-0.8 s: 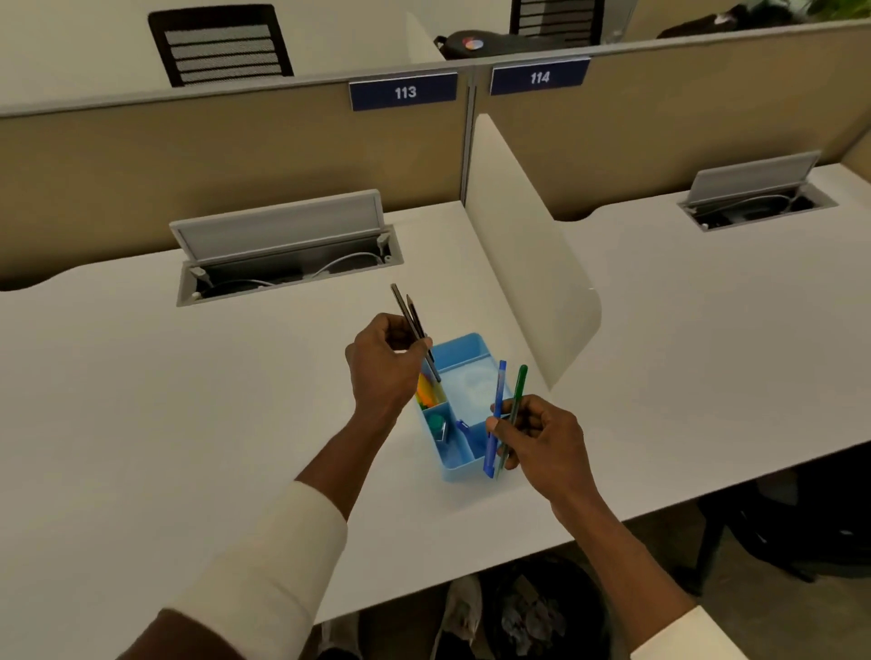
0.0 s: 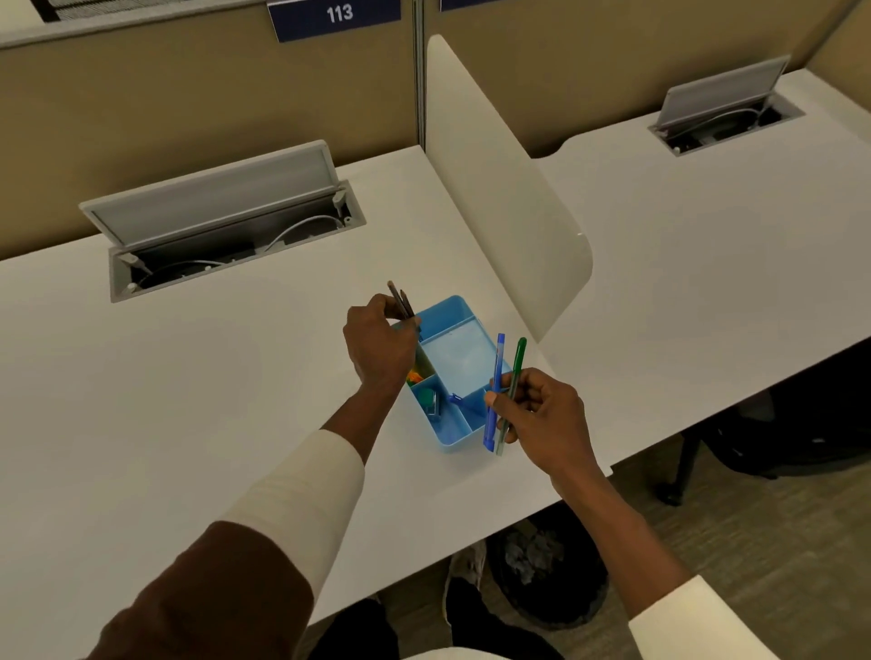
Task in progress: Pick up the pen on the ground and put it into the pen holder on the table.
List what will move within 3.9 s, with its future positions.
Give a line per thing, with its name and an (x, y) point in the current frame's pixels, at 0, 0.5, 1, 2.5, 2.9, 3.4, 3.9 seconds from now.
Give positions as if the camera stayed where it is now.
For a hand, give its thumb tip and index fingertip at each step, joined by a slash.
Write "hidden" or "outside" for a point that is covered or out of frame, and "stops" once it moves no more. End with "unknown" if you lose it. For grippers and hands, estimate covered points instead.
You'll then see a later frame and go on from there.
blue pen: (494, 392) (522, 382) (510, 396) (457, 407) stops
green-capped pen: (512, 393) (538, 385) (526, 398) (510, 392) (508, 387) (495, 381) (482, 400)
left hand: (417, 313)/(401, 309) (419, 318)/(391, 312) (402, 371)/(395, 382) (410, 378)/(404, 404) stops
right hand: (489, 394)/(495, 388) (516, 384)/(523, 379) (504, 396)/(534, 352) (479, 407)/(479, 388) (511, 389)/(499, 371) (492, 378)/(502, 365) (483, 407)/(493, 388)

